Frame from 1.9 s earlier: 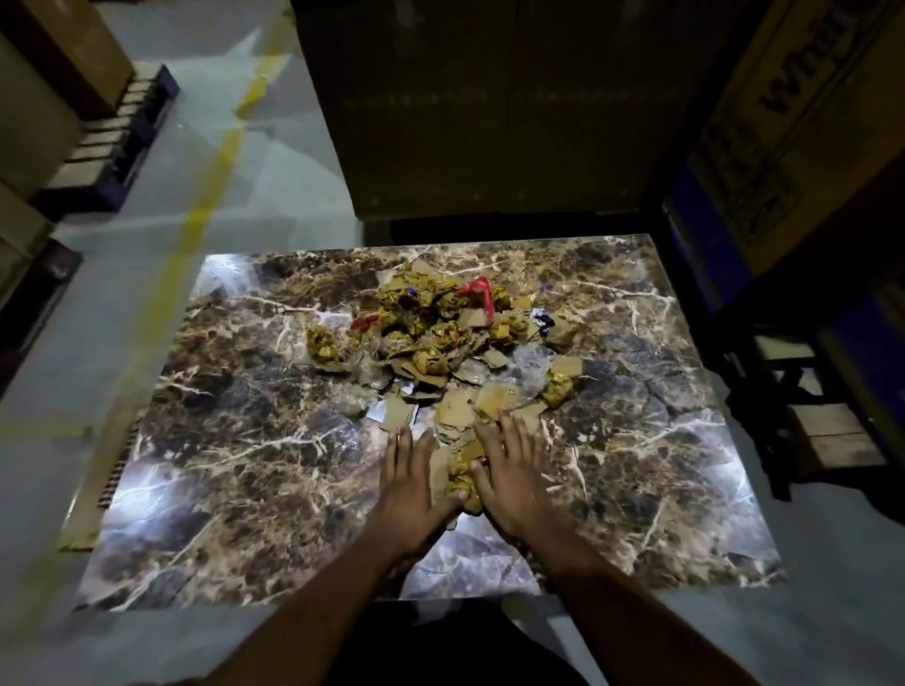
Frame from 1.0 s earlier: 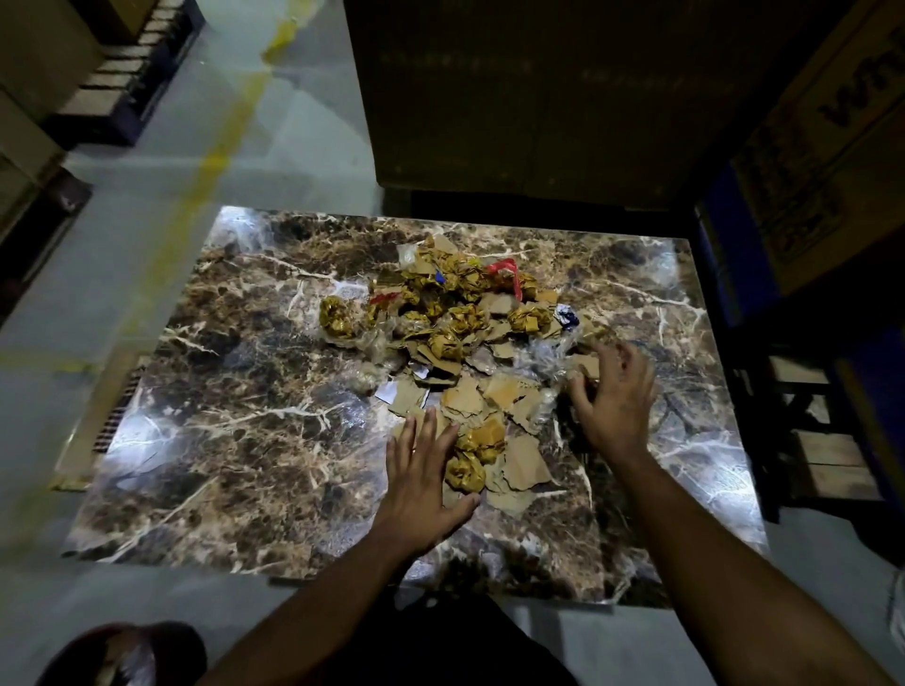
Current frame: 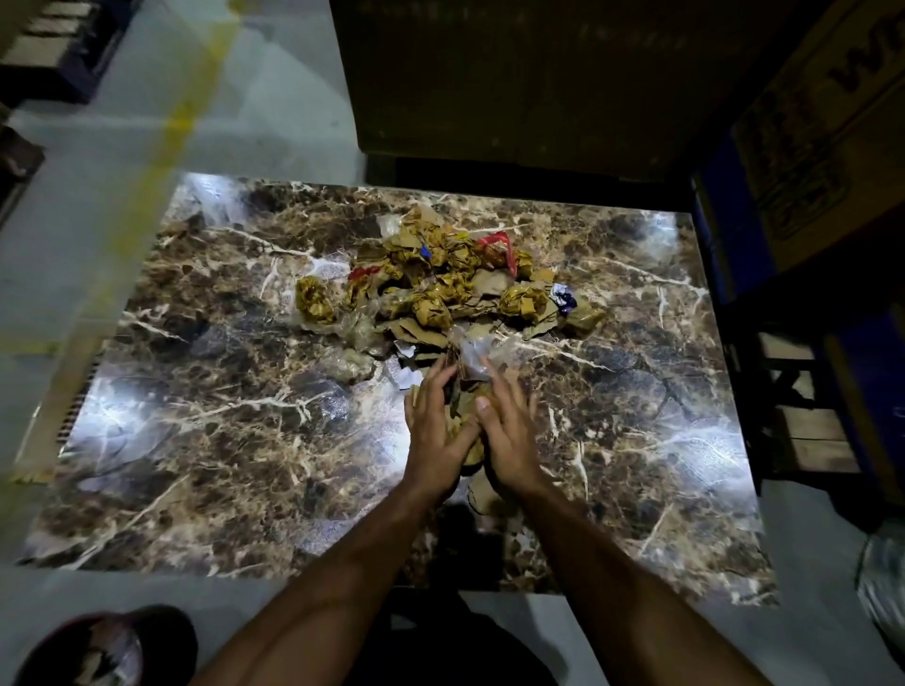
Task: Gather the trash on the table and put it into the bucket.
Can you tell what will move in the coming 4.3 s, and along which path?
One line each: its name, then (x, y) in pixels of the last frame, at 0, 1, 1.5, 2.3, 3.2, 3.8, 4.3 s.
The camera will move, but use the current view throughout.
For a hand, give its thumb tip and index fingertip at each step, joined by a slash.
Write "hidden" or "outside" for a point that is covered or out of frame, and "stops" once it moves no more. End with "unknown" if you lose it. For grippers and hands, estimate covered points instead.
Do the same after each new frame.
bunch of cardboard scraps, tape and clear plastic: (468, 403) (477, 365) (479, 339) (436, 351) outside outside outside
left hand: (480, 404)/(462, 363) (493, 358)/(495, 361) (472, 305)/(487, 316) (401, 322)/(428, 304) outside outside outside
right hand: (479, 391)/(481, 357) (498, 343)/(488, 346) (514, 300)/(473, 310) (445, 322)/(436, 328) outside outside outside

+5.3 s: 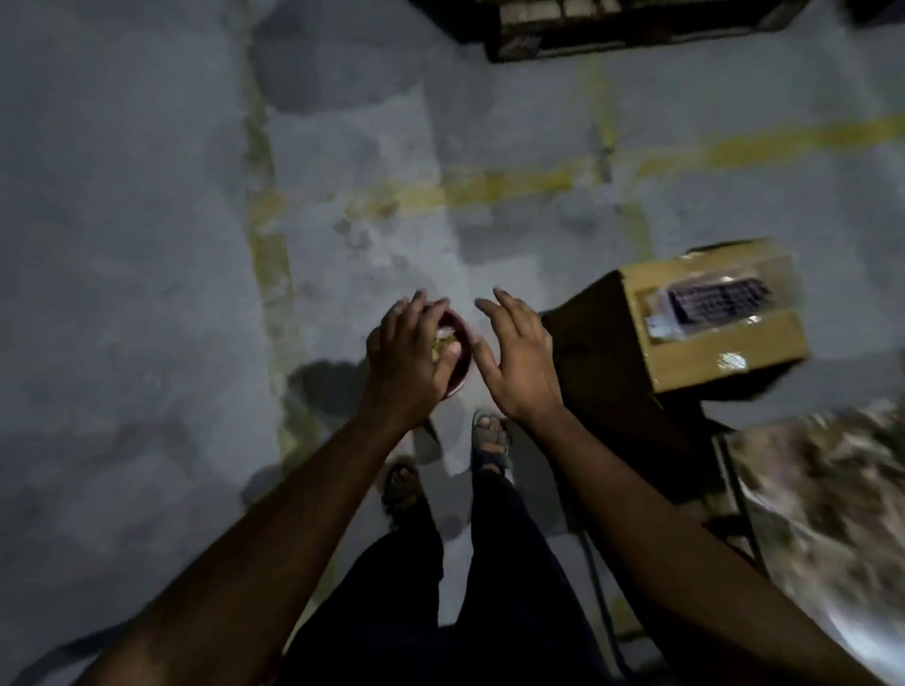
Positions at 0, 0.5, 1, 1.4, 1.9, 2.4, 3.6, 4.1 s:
left hand: (453, 346)/(443, 305) outside outside outside outside outside outside outside
right hand: (476, 337)/(480, 302) outside outside outside outside outside outside outside

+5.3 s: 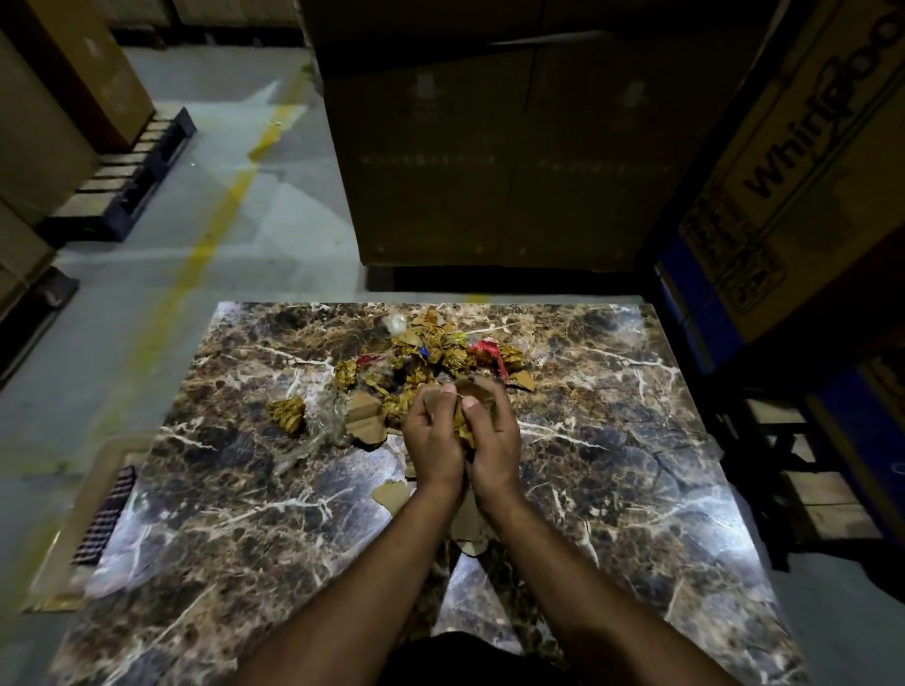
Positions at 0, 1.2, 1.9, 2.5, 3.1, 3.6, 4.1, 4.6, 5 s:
bunch of cardboard scraps and crumpled yellow tape: (461, 417) (127, 663) outside outside outside outside outside stops
left hand: (451, 387)/(457, 404) outside/(66, 664) outside outside outside outside outside outside outside
right hand: (461, 398)/(459, 380) (81, 647)/(69, 650) outside outside outside outside outside outside outside

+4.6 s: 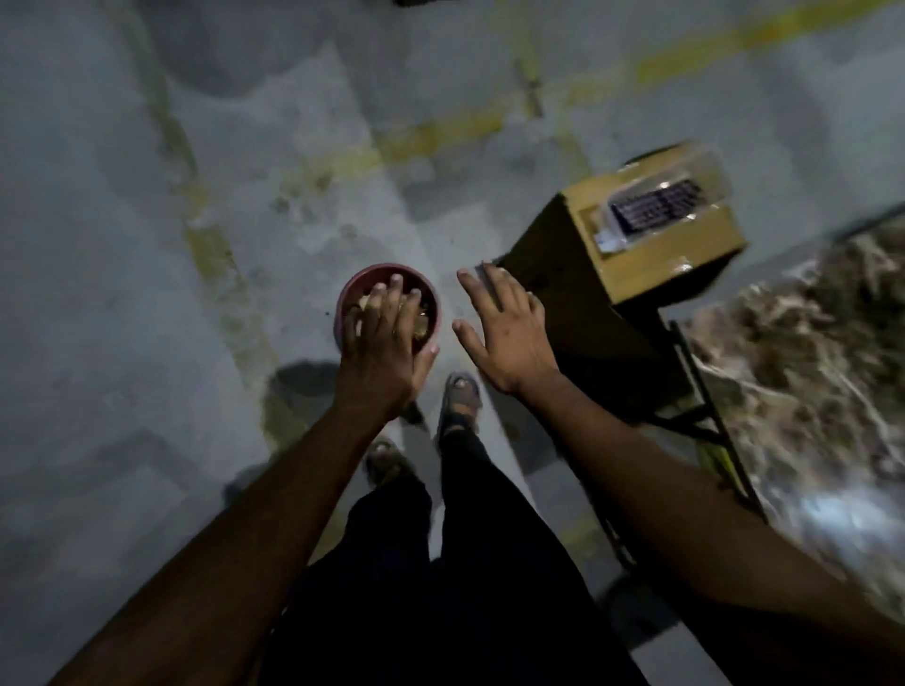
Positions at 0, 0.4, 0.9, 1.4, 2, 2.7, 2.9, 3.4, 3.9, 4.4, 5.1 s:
left hand: (431, 348)/(410, 298) (755, 471)/(764, 394) outside outside outside outside outside outside outside outside outside
right hand: (457, 318)/(465, 272) (773, 474)/(822, 433) outside outside outside outside outside outside outside outside outside

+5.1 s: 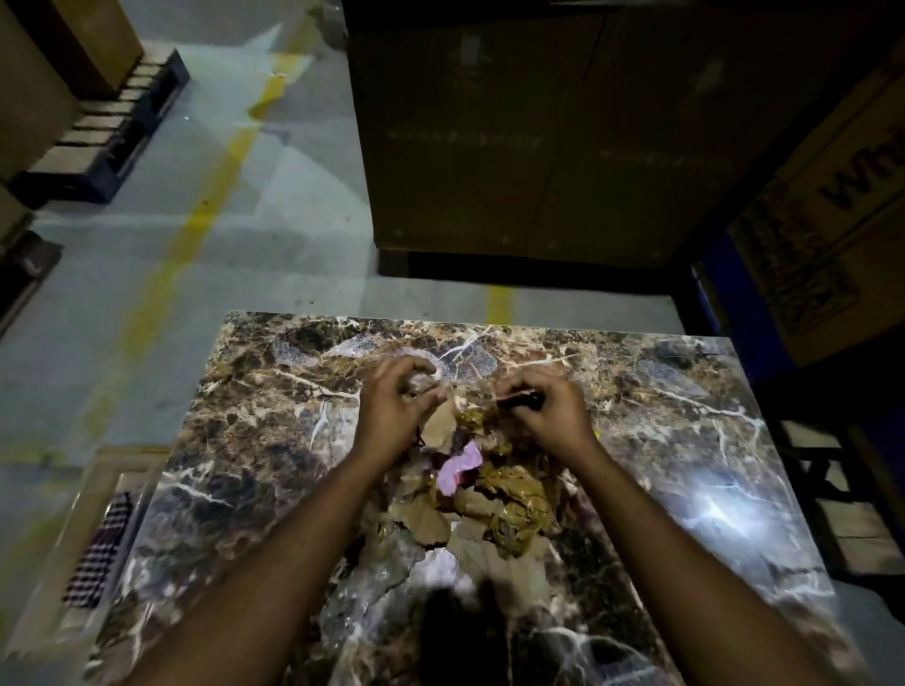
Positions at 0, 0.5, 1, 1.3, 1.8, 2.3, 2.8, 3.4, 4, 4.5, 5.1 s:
bunch of scraps with red, pink and yellow wrapper: (464, 438) (523, 504) (534, 515) (529, 521) (539, 534) (555, 533) (561, 516) (540, 504) (532, 519) (549, 500) (562, 523)
pile of tape wads and torn cardboard: (488, 512) (468, 455) (449, 450) (414, 461) stops
left hand: (443, 392)/(437, 372) (516, 494)/(502, 448) (513, 503)/(487, 474) (518, 514)/(499, 471) (530, 519)/(523, 491) (557, 514)/(537, 523) (536, 500)/(548, 477) (529, 498)/(523, 443) (517, 477)/(505, 463) (517, 474)/(497, 441) (536, 494)/(551, 482)
right hand: (511, 408)/(503, 394) (544, 537)/(517, 492) (514, 538)/(537, 488) (523, 536)/(529, 485) (549, 498)/(544, 480) (550, 515)/(532, 503) (554, 497)/(600, 451) (546, 488)/(527, 460) (533, 471)/(567, 461) (530, 508)/(522, 466) (570, 469)/(537, 469)

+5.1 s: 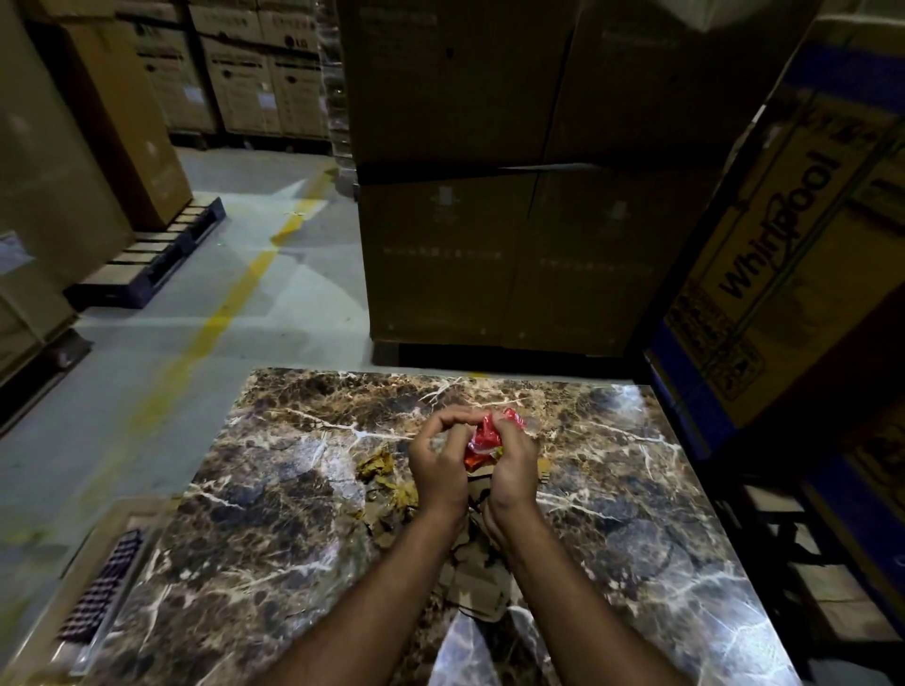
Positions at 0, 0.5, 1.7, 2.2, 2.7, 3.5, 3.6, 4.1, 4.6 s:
bunch of scraps with red, pink and yellow wrapper: (482, 438) (501, 442) outside hidden outside outside outside outside outside
left hand: (468, 427)/(477, 419) (486, 421)/(493, 418) outside unknown
right hand: (493, 419)/(471, 419) (509, 426)/(494, 409) outside outside outside outside outside outside outside

